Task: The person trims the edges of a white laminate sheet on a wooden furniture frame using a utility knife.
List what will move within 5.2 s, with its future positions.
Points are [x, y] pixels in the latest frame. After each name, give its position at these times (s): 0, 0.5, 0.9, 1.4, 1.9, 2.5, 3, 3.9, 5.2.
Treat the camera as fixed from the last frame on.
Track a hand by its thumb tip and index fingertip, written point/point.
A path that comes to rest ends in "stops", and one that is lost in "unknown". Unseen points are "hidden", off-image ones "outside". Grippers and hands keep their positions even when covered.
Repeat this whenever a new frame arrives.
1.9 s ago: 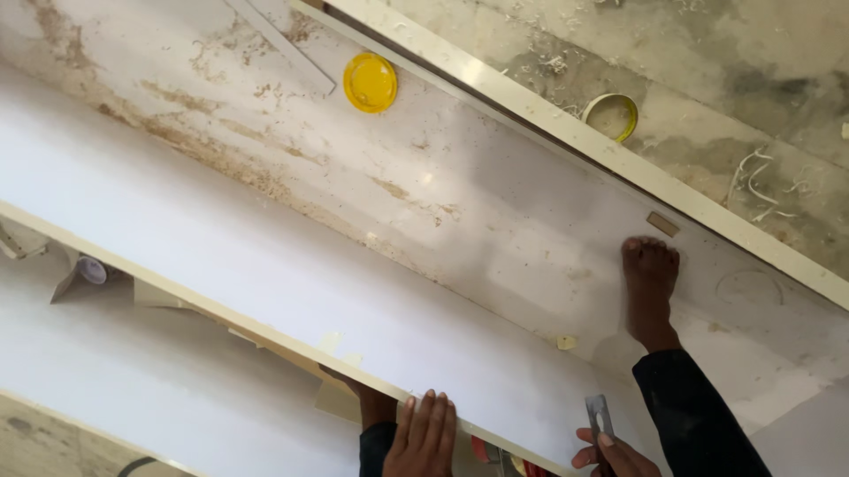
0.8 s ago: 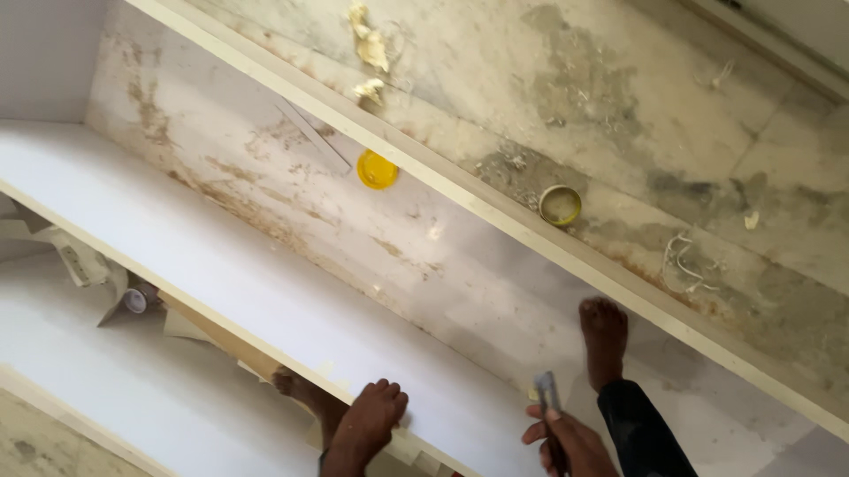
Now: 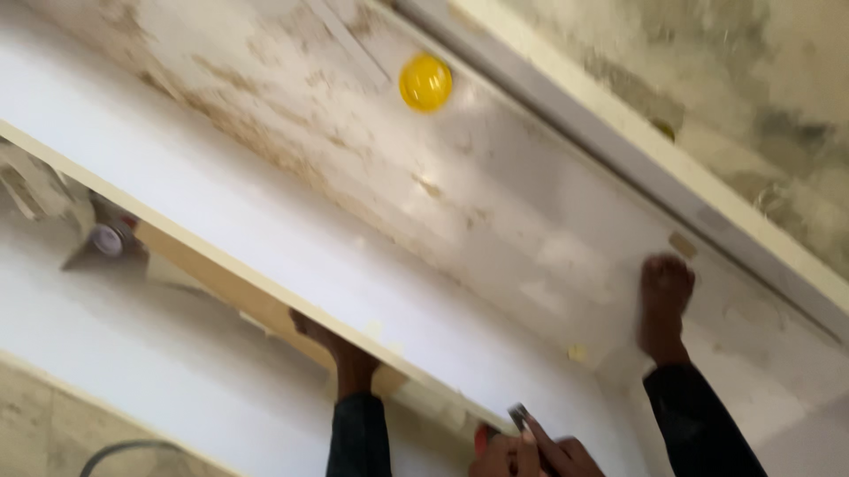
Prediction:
flat metal trimming blade: [529, 429] [503, 451] [499, 454] [477, 436] [473, 425] [485, 431] [475, 421] [469, 419] [462, 409]
left hand: [526, 446]/[524, 431] [500, 436]/[507, 446] [485, 431]/[498, 442] [463, 418]/[475, 441] [466, 408]/[477, 424] [474, 410]/[481, 429] [465, 411]/[479, 428] [462, 400]/[478, 425] [450, 391]/[466, 419]
right hand: [545, 444]/[538, 421] outside/[503, 442] [499, 472]/[497, 419] [487, 458]/[473, 405] [477, 441]/[468, 389] [478, 424]/[468, 390] [474, 446]/[473, 401] [469, 444]/[469, 391] [459, 426]/[451, 375]

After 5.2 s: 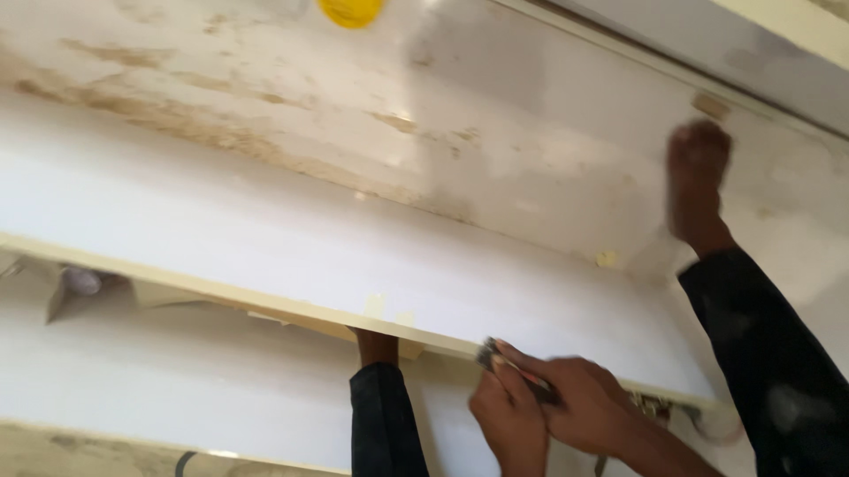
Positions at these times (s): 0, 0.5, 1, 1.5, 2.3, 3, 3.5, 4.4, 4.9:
flat metal trimming blade: [517, 372] [520, 371] [529, 375] [515, 366] [597, 367] [616, 360] [611, 350] [606, 352] [604, 346]
left hand: [497, 356]/[524, 380] [504, 357]/[531, 377] [509, 358]/[531, 377] [500, 354]/[531, 377] [512, 360]/[519, 373] [479, 356]/[478, 356] [411, 321]/[423, 290] [447, 342]/[465, 325] [463, 352]/[472, 352]
right hand: [521, 395]/[493, 337] [526, 400]/[502, 341] [531, 395]/[506, 345] [519, 395]/[499, 336] [605, 415]/[590, 339] [617, 408]/[600, 327] [615, 394]/[596, 320] [608, 391]/[590, 325] [606, 386]/[589, 320]

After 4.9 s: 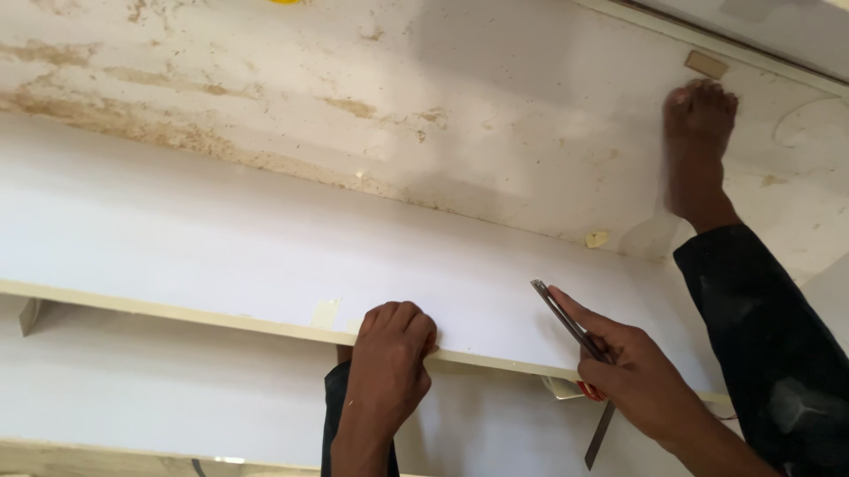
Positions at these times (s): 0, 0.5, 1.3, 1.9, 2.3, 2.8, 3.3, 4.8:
flat metal trimming blade: [569, 321] [517, 357] [455, 366] [431, 343] [420, 342] [403, 337] [393, 340] [369, 336]
left hand: [419, 346]/[427, 346] [317, 329]/[299, 291] [442, 356]/[467, 377] [422, 331]/[440, 371] [410, 327]/[428, 365] [395, 328]/[417, 363] [380, 330]/[401, 361] [357, 323]/[375, 356]
right hand: [572, 364]/[554, 294] [538, 399]/[496, 321] [461, 396]/[436, 320] [438, 375]/[427, 317] [421, 371]/[405, 303] [407, 368]/[390, 302] [406, 366]/[388, 306] [380, 362]/[353, 300]

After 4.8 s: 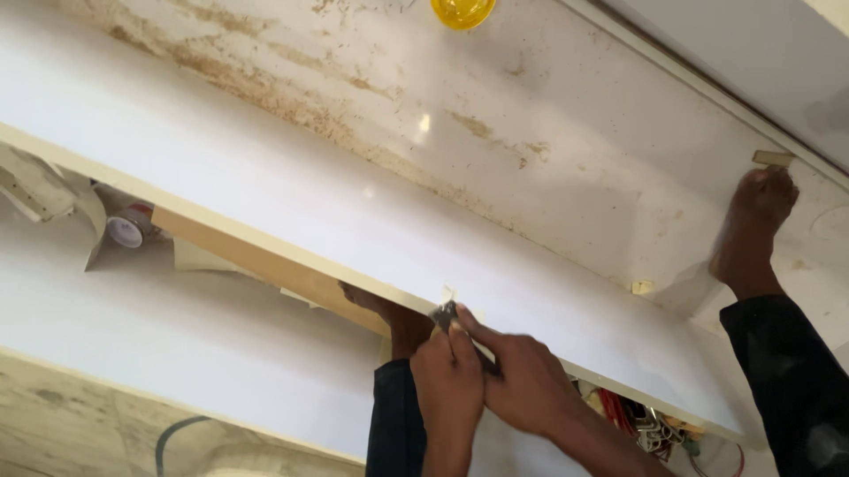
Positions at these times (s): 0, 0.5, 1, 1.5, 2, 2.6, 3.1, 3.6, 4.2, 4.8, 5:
flat metal trimming blade: [467, 339] [461, 328] [464, 327] [457, 319] [611, 395] [625, 374] [629, 380] [630, 369] [630, 366] [629, 363] [628, 358]
larger piece of masking tape: [446, 295] [446, 295] [446, 295] [446, 295] [446, 295] [434, 290] [485, 177] hidden hidden hidden hidden
smaller piece of masking tape: [477, 310] [477, 310] [477, 310] [477, 310] [477, 310] [477, 310] [477, 310] [477, 310] [459, 310] stops
left hand: [459, 324]/[465, 360] [453, 317]/[461, 348] [458, 311]/[467, 344] [450, 307]/[461, 340] [413, 309]/[407, 294] [409, 297]/[409, 298] [449, 179]/[464, 149] [430, 240]/[462, 207] [439, 307]/[454, 303] [431, 302]/[449, 300] [448, 313]/[441, 310]
right hand: [477, 365]/[457, 304] [470, 355]/[457, 300] [472, 354]/[459, 303] [467, 350]/[449, 297] [621, 411]/[607, 345] [634, 418]/[613, 352] [636, 418]/[614, 354] [642, 408]/[622, 345] [640, 407]/[623, 347] [636, 406]/[619, 347] [634, 401]/[617, 342]

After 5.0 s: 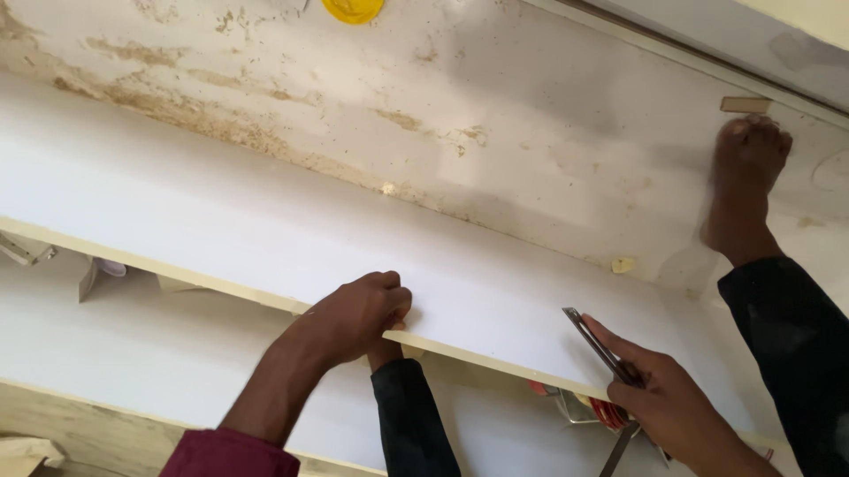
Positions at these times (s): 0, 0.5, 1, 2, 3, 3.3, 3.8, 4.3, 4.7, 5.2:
flat metal trimming blade: [601, 347] [601, 354] [599, 351] [603, 347] [600, 341] [602, 346] [600, 345] [606, 341] [604, 341] [549, 387]
smaller piece of masking tape: [397, 322] [398, 317] [394, 313] hidden hidden hidden [432, 360] [520, 320] [490, 215] hidden
left hand: [399, 322]/[393, 320] [386, 317]/[384, 302] [384, 310]/[384, 310] [394, 330]/[391, 314] [475, 400]/[470, 347] [432, 385]/[433, 334] [432, 373]/[432, 360] [531, 333]/[536, 349] [517, 321]/[514, 296] [529, 352]/[549, 388]
right hand: [606, 391]/[591, 330] [602, 395]/[590, 333] [604, 393]/[593, 336] [612, 394]/[592, 326] [602, 381]/[593, 324] [602, 384]/[592, 324] [606, 385]/[595, 325] [610, 380]/[596, 320] [608, 382]/[593, 322] [563, 416]/[540, 348]

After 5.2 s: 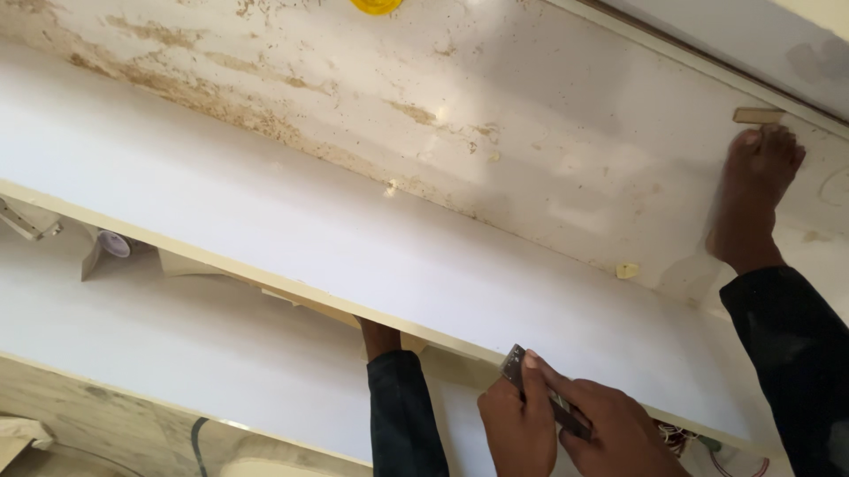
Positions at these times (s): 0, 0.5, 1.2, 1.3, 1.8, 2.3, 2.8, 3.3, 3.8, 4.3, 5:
flat metal trimming blade: [545, 392] [514, 367] [487, 354] [488, 359] [436, 343] [465, 359] [523, 318] [625, 353] [656, 367] [679, 474] [745, 382]
left hand: [528, 355]/[546, 393] [505, 353]/[530, 383] [480, 342]/[503, 374] [480, 345]/[503, 371] [431, 342]/[454, 373] [459, 346]/[477, 382] [390, 369]/[386, 334] [497, 404]/[497, 346] [600, 412]/[597, 358] [650, 417]/[631, 378] [558, 407]/[549, 350]
right hand: [558, 423]/[537, 351] [522, 386]/[488, 320] [482, 379]/[457, 314] [483, 380]/[467, 320] [457, 373]/[434, 318] [458, 383]/[438, 313] [541, 367]/[513, 286] [630, 401]/[612, 308] [671, 440]/[649, 334] outside/[631, 437] [781, 463]/[734, 351]

